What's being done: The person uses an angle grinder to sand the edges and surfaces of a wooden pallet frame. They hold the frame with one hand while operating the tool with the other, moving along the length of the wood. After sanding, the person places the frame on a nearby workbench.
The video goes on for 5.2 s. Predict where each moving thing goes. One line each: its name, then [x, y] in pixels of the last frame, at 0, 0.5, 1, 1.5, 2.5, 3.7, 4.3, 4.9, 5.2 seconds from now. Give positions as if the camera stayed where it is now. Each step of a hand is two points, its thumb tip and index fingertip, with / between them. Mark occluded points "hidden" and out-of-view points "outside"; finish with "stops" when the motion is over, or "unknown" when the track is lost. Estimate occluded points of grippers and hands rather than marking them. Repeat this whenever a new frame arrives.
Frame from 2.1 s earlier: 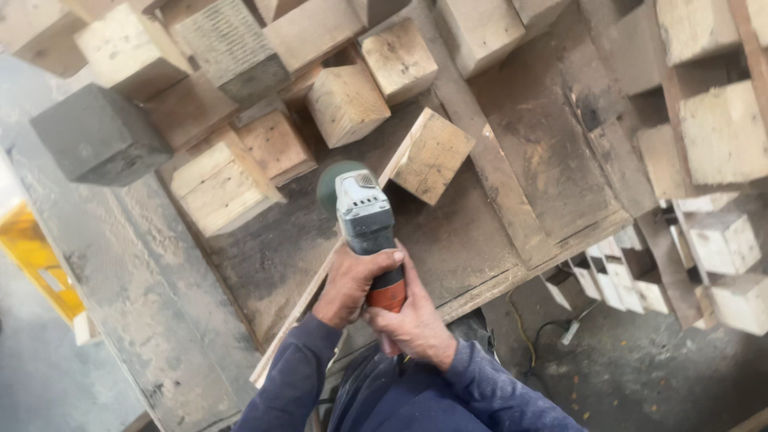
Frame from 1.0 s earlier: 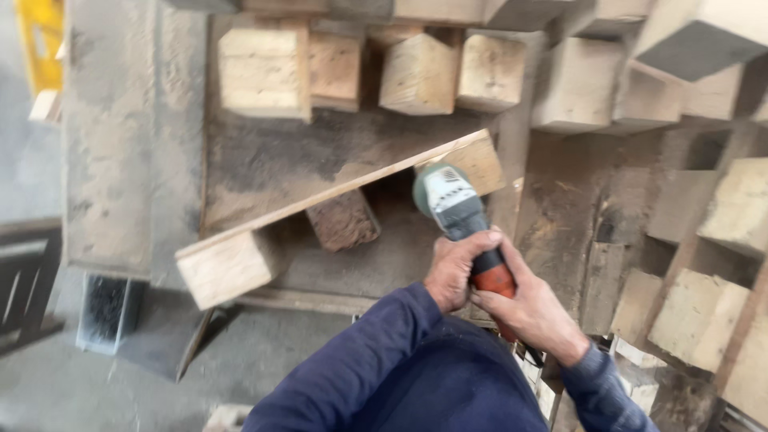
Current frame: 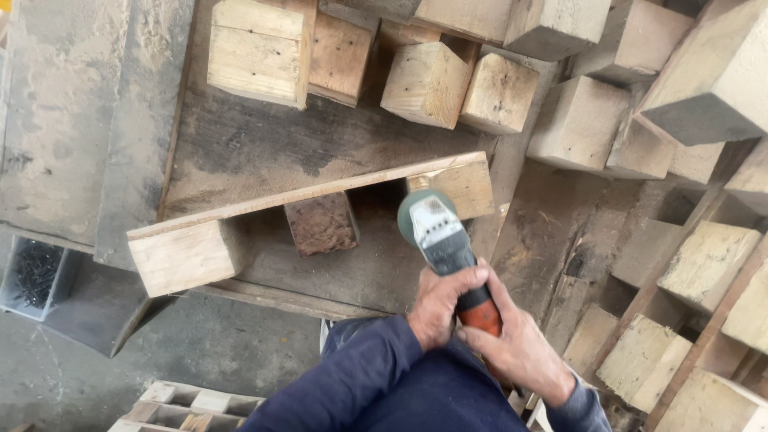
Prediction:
orange and grey angle grinder: [454, 259] [466, 262] [470, 251] [490, 231] [501, 240] [521, 252] [497, 244] [509, 257] [506, 266]
left hand: [480, 274]/[479, 263] [491, 272]/[489, 262] [499, 261]/[498, 254] [516, 250]/[515, 245] [536, 251]/[528, 239] [551, 262]/[545, 256] [526, 255]/[522, 249] [537, 263]/[536, 262] [538, 272]/[535, 266]
right hand: [461, 330]/[486, 254] [470, 328]/[498, 254] [475, 315]/[506, 247] [493, 304]/[524, 250] [500, 308]/[537, 247] [525, 317]/[552, 248] [508, 311]/[532, 245] [516, 321]/[544, 253] [519, 332]/[542, 261]

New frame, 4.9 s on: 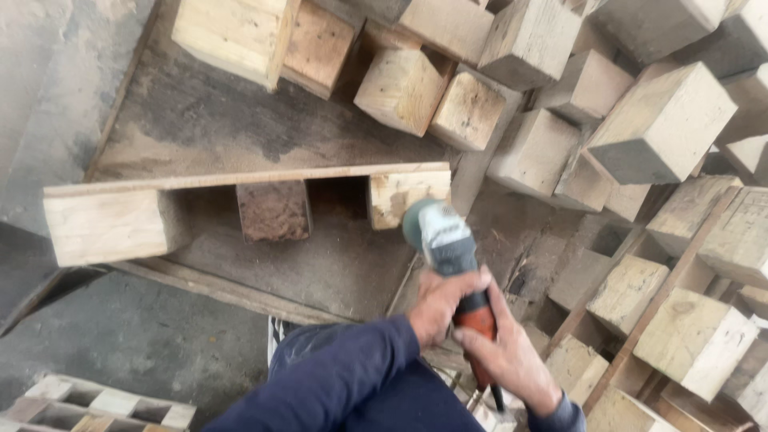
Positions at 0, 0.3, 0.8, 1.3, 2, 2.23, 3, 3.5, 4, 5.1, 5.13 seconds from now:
orange and grey angle grinder: [457, 264] [454, 273] [427, 256] [427, 236] [416, 265] [418, 288] [416, 284] [433, 266] [440, 283] [435, 257] [430, 259]
left hand: [482, 272]/[481, 272] [482, 281]/[480, 275] [451, 269]/[454, 270] [448, 253]/[445, 255] [439, 277]/[441, 274] [441, 302]/[441, 296] [440, 290]/[441, 284] [458, 287]/[456, 282] [462, 299]/[461, 293] [458, 272]/[460, 267] [454, 273]/[456, 269]
right hand: [456, 326]/[489, 264] [458, 337]/[486, 272] [433, 327]/[460, 260] [427, 311]/[462, 252] [419, 338]/[450, 265] [417, 360]/[450, 287] [423, 351]/[449, 274] [436, 344]/[464, 273] [439, 353]/[471, 286] [443, 327]/[467, 256] [440, 328]/[462, 257]

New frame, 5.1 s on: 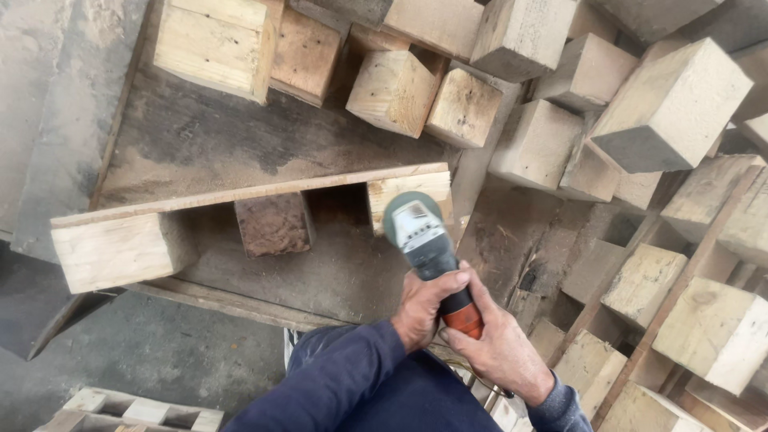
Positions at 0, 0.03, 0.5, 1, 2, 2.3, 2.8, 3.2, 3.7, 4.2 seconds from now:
orange and grey angle grinder: [434, 262] [429, 264] [456, 267] [460, 267] [482, 264] [485, 271] [420, 288] [449, 286] [465, 283] [472, 282]
left hand: [458, 276]/[461, 270] [454, 278]/[457, 272] [480, 282]/[479, 272] [485, 282]/[482, 272] [508, 280]/[503, 271] [509, 288]/[504, 274] [447, 308]/[444, 296] [475, 303]/[466, 288] [494, 300]/[487, 287] [498, 301]/[492, 288]
right hand: [447, 332]/[468, 257] [444, 334]/[463, 258] [462, 334]/[485, 261] [464, 332]/[489, 261] [479, 325]/[514, 264] [475, 333]/[515, 274] [427, 359]/[451, 287] [449, 349]/[475, 282] [465, 345]/[494, 283] [468, 344]/[499, 284]

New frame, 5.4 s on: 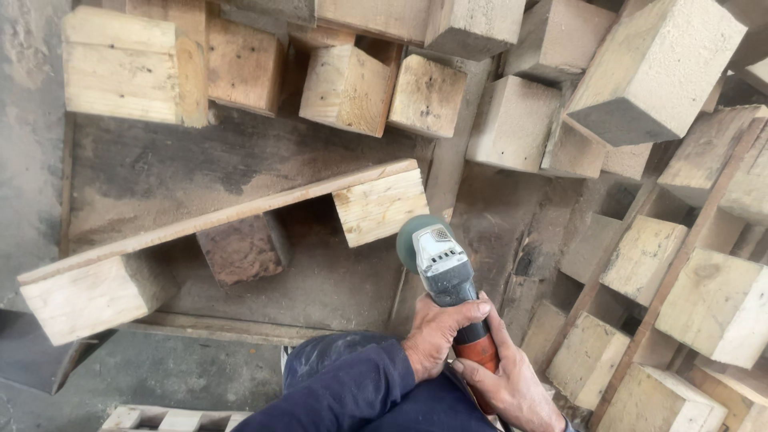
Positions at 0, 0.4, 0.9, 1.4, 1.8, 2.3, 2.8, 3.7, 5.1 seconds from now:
orange and grey angle grinder: [455, 292] [460, 273] [443, 290] [449, 269] [419, 280] [387, 261] [375, 278] [394, 239] [453, 288]
left hand: [482, 300]/[477, 287] [489, 295]/[485, 285] [469, 298]/[467, 289] [479, 278]/[478, 268] [445, 290]/[444, 277] [413, 281]/[416, 272] [398, 281]/[403, 268] [412, 259]/[421, 251] [474, 302]/[476, 284]
right hand: [460, 358]/[487, 287] [462, 353]/[491, 288] [453, 359]/[477, 284] [459, 336]/[486, 262] [432, 351]/[452, 269] [411, 340]/[431, 258] [395, 347]/[411, 259] [408, 313]/[438, 239] [447, 349]/[484, 282]

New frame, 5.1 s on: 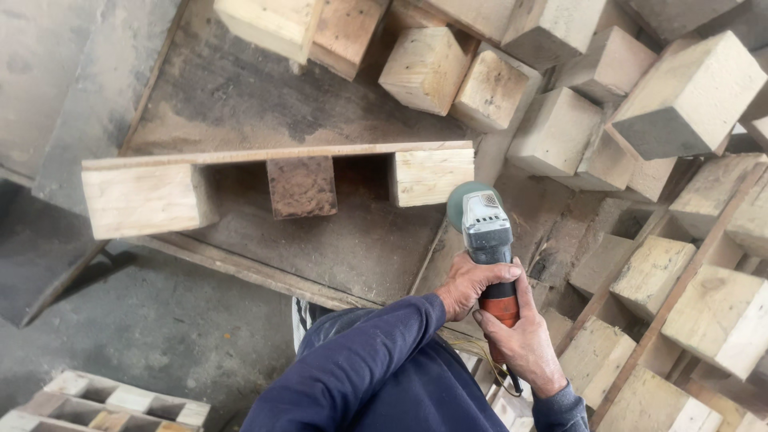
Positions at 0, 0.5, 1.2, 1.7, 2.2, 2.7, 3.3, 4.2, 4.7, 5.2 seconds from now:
orange and grey angle grinder: [491, 257] [442, 266] [491, 268] [426, 264] [421, 253] [424, 234] [479, 246] [472, 225] [504, 266] [435, 279]
left hand: [512, 268]/[510, 259] [468, 283]/[464, 272] [512, 289]/[510, 280] [446, 282]/[446, 276] [439, 272]/[438, 270] [445, 247]/[445, 245] [502, 263]/[497, 256] [492, 245]/[489, 242] [524, 283]/[516, 278] [414, 330]/[411, 275]
right hand: [479, 311]/[520, 257] [439, 327]/[471, 265] [475, 319]/[518, 277] [404, 325]/[457, 284] [397, 321]/[447, 282] [407, 298]/[455, 247] [458, 302]/[508, 260] [460, 286]/[504, 239] [470, 309]/[514, 285] [417, 295]/[437, 270]

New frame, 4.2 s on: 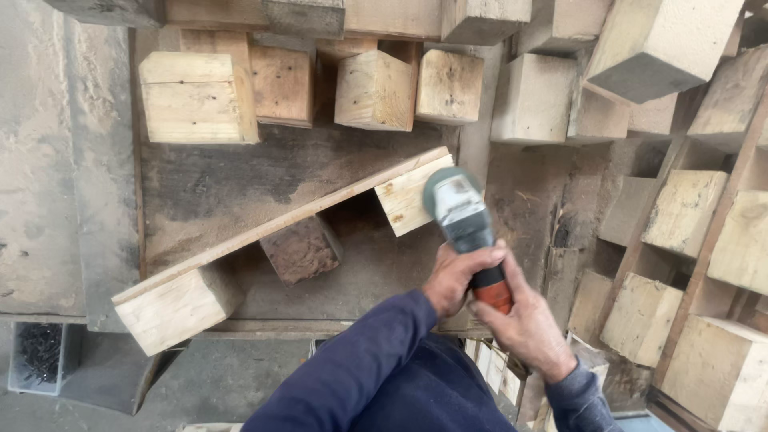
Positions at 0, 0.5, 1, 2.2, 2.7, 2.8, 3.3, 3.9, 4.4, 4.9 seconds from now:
orange and grey angle grinder: [472, 238] [518, 263] [447, 311] [484, 319] [528, 336] [538, 331] [575, 319] [556, 341] outside outside
wooden pallet frame piece with three blocks: [294, 238] [294, 238] [294, 238] [294, 238] [288, 230] [288, 234] [310, 272] [321, 265] [320, 251] [329, 293]
left hand: [495, 255]/[494, 247] [541, 279]/[536, 268] [437, 374]/[427, 305] [406, 412]/[415, 368] [417, 236]/[402, 156] [416, 232]/[406, 155] [440, 282]/[440, 221] [448, 289]/[471, 230] [440, 271]/[467, 227] [429, 361]/[462, 342]
right hand: [476, 303]/[509, 239] [494, 319]/[534, 277] [434, 332]/[450, 294] [483, 326]/[459, 314] [513, 348]/[520, 331] [524, 345]/[528, 327] [561, 330]/[563, 312] [543, 354]/[547, 333] outside outside

